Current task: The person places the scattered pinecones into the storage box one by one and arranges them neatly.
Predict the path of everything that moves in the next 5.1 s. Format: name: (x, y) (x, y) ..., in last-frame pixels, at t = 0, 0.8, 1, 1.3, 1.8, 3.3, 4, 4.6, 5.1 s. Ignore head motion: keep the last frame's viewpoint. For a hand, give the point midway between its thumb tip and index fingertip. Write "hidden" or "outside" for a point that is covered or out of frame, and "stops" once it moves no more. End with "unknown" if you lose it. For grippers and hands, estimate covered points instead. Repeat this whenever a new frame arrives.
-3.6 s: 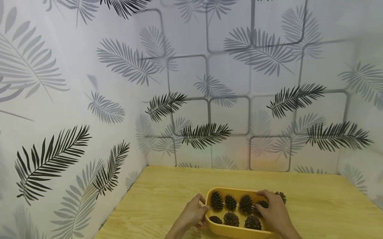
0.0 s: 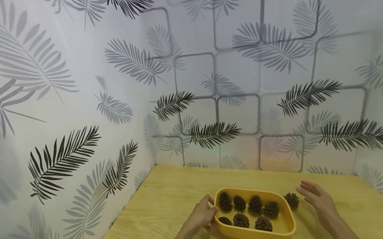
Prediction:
spiky dark pinecone: (291, 200) (291, 200) (291, 200) (290, 201) (292, 200) (294, 197) (294, 194) (295, 194) (291, 196)
right hand: (290, 177) (284, 182) (283, 184) (281, 185) (280, 189) (282, 183) (284, 179) (286, 181) (282, 183)

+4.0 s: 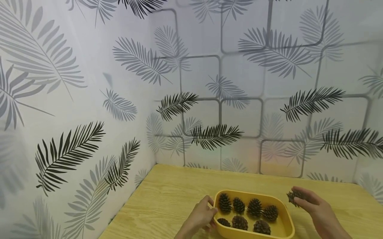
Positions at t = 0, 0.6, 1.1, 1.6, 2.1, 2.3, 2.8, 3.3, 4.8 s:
spiky dark pinecone: (295, 198) (296, 198) (292, 200) (287, 204) (278, 210) (276, 212) (276, 212) (276, 213) (279, 223)
right hand: (284, 183) (286, 185) (282, 187) (277, 190) (269, 198) (266, 201) (266, 202) (266, 204) (265, 211)

